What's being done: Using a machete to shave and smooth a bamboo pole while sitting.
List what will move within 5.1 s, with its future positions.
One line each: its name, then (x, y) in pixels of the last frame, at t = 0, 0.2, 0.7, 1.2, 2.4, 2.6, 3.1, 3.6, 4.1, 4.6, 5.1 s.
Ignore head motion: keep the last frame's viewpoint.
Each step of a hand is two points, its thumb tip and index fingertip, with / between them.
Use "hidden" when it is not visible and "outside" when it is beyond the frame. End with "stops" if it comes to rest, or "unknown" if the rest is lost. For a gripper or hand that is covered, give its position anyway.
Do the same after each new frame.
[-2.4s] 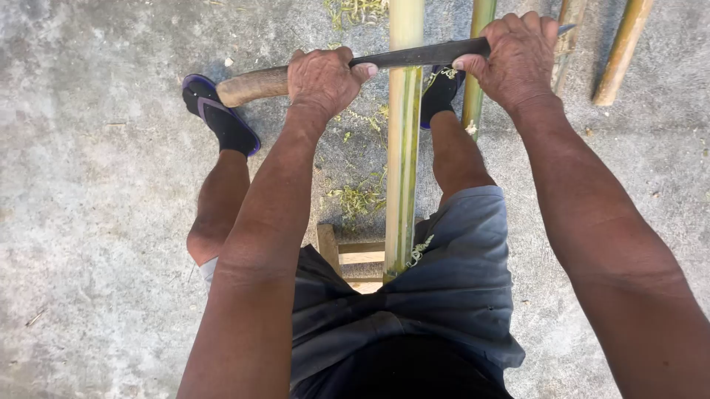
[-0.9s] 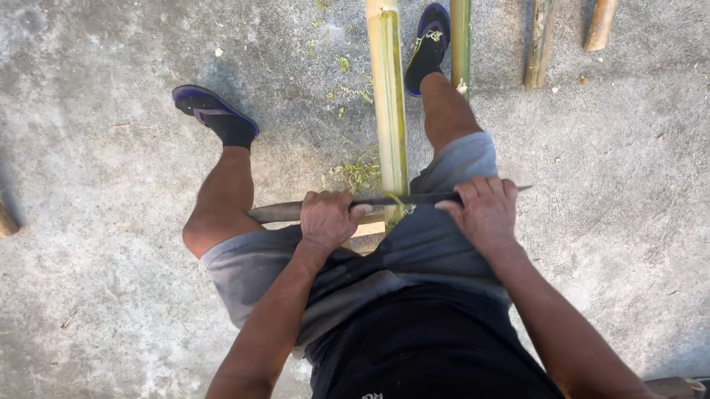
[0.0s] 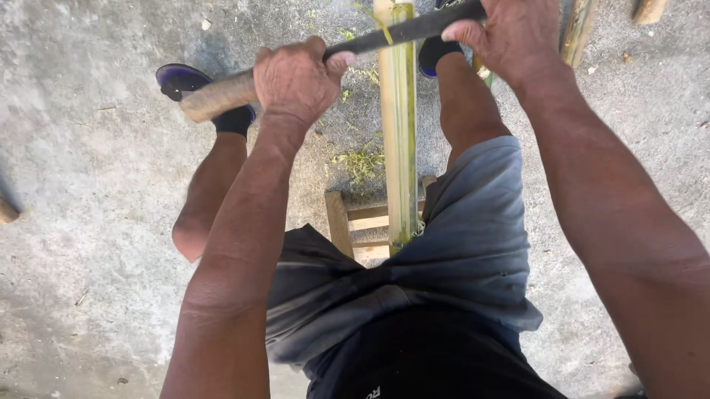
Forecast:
machete with wooden handle: (366, 43) (370, 83) (390, 190) (374, 112) (383, 200) (384, 233) (368, 68) (384, 102) (394, 222) (375, 160) (366, 100)
left hand: (350, 59)/(319, 72) (352, 96)/(318, 112) (370, 198)/(341, 207) (349, 123)/(322, 136) (361, 211)/(331, 214) (365, 238)/(335, 235) (338, 89)/(310, 103) (346, 123)/(320, 134) (362, 235)/(339, 236) (350, 174)/(319, 182) (340, 116)/(310, 128)
right hand: (444, 46)/(474, 15) (441, 88)/(470, 54) (446, 193)/(475, 172) (435, 113)/(463, 86) (430, 207)/(458, 187) (432, 244)/(458, 227) (421, 69)/(457, 48) (427, 112)/(465, 76) (431, 228)/(457, 210) (429, 168)/(460, 139) (431, 99)/(464, 66)

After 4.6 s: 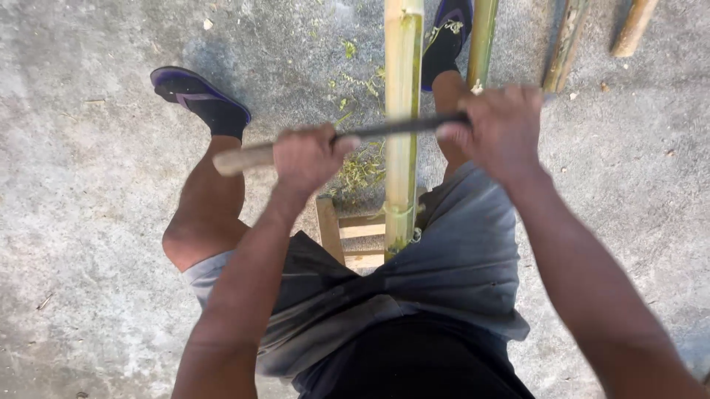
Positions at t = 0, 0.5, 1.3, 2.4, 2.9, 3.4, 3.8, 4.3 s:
machete with wooden handle: (384, 129) (379, 69) (392, 242) (387, 185) (394, 75) (389, 231) (378, 40) (377, 187)
left hand: (359, 141)/(327, 153) (353, 83)/(321, 98) (366, 248)/(339, 247) (357, 193)/(333, 200) (352, 96)/(326, 108) (358, 234)/(335, 233) (355, 64)/(321, 76) (364, 189)/(332, 200)
right hand: (437, 134)/(465, 111) (441, 68)/(471, 40) (433, 252)/(457, 234) (431, 184)/(454, 171) (436, 80)/(471, 56) (426, 238)/(448, 222) (444, 51)/(468, 24) (437, 185)/(464, 169)

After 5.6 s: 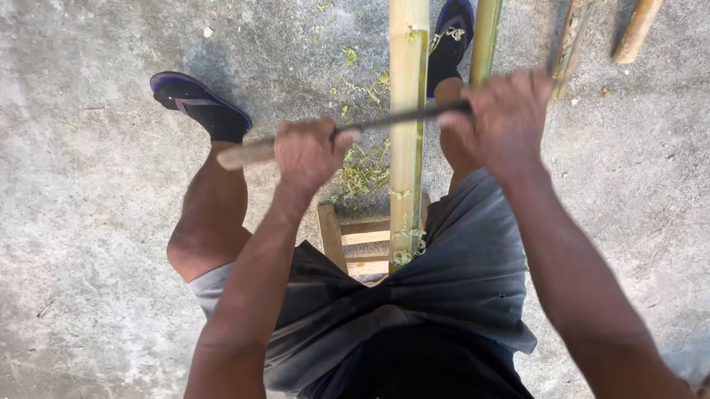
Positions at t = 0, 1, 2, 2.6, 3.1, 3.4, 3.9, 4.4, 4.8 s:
machete with wooden handle: (388, 120) (395, 104) (388, 139) (375, 182) (389, 221) (381, 146) (384, 188) (388, 223) (398, 227)
left hand: (360, 135)/(332, 149) (353, 120)/(335, 132) (361, 157)/(332, 166) (363, 187)/(331, 198) (370, 220)/(341, 224) (369, 162)/(338, 171) (372, 190)/(344, 198) (366, 225)/(341, 221) (363, 226)/(344, 222)
right hand: (439, 123)/(470, 99) (429, 103)/(458, 79) (441, 144)/(468, 121) (435, 180)/(457, 163) (437, 223)/(462, 207) (440, 152)/(466, 131) (451, 188)/(472, 169) (438, 226)/(458, 209) (430, 232)/(447, 212)

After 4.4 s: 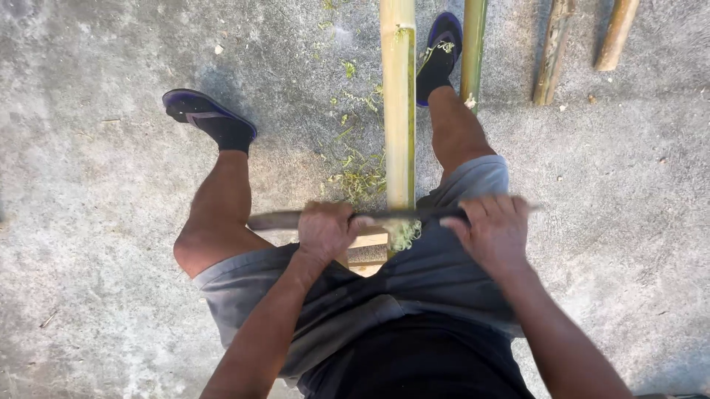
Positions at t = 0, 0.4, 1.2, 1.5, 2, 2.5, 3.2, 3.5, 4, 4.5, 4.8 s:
machete with wooden handle: (393, 215) (403, 219) (396, 39) (400, 111) (394, 201) (422, 116) (421, 79) (416, 94) (425, 76) (422, 81) (424, 69)
pale shaved bamboo pole: (399, 126) (399, 126) (399, 126) (399, 126) (399, 126) (417, 126) (407, 118) (407, 122) (411, 112) (408, 115) (406, 120)
left hand: (372, 218)/(347, 214) (369, 219)/(350, 216) (360, 76)/(333, 88) (365, 134)/(340, 142) (359, 226)/(342, 222) (402, 149)/(368, 153) (419, 94)/(365, 94) (421, 103)/(364, 101) (423, 84)/(369, 91) (418, 93)/(364, 100) (416, 85)/(358, 97)
right hand: (442, 217)/(462, 201) (434, 222)/(451, 203) (445, 44)/(472, 23) (444, 125)/(469, 99) (449, 209)/(464, 189) (398, 172)/(435, 145) (391, 172)/(402, 153) stops

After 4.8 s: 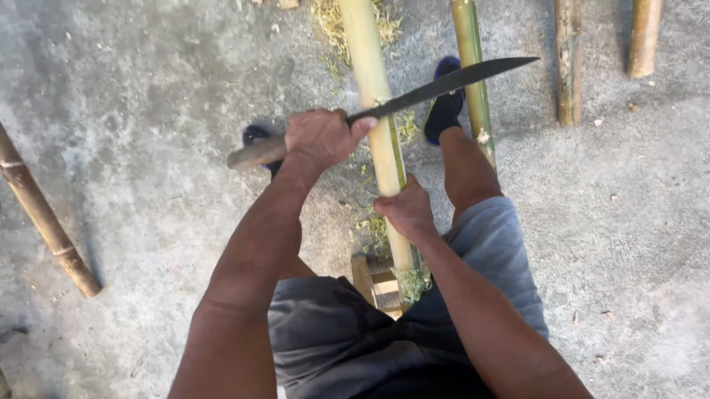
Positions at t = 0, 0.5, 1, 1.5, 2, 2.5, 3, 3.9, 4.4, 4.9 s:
machete with wooden handle: (384, 110) (373, 109) (380, 146) (378, 123) (379, 137) (381, 123) (379, 109) (378, 112) (379, 134) (368, 99)
left hand: (374, 125)/(337, 144) (375, 124)/(340, 136) (376, 144)/(337, 152) (368, 138)/(334, 143) (371, 138)/(334, 144) (366, 137)/(332, 144) (366, 134)/(331, 138) (372, 128)/(335, 139) (369, 142)/(335, 147) (356, 123)/(327, 137)

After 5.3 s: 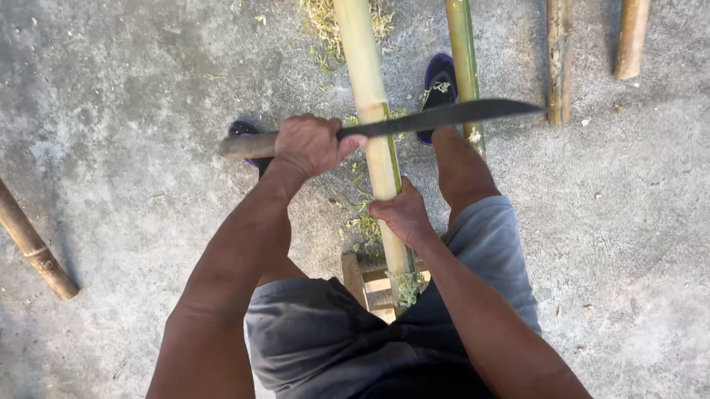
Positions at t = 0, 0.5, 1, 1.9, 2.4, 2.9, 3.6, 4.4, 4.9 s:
machete with wooden handle: (382, 129) (384, 129) (375, 134) (356, 102) (369, 119) (382, 123) (350, 86) (367, 135) (368, 106)
left hand: (362, 134)/(329, 140) (370, 135)/(335, 141) (373, 135)/(334, 149) (363, 126)/(320, 139) (374, 119)/(335, 139) (378, 131)/(341, 137) (347, 101)/(319, 123) (381, 133)/(340, 151) (374, 115)/(334, 139)
right hand: (371, 205)/(384, 188) (374, 206)/(387, 187) (379, 200)/(402, 180) stops

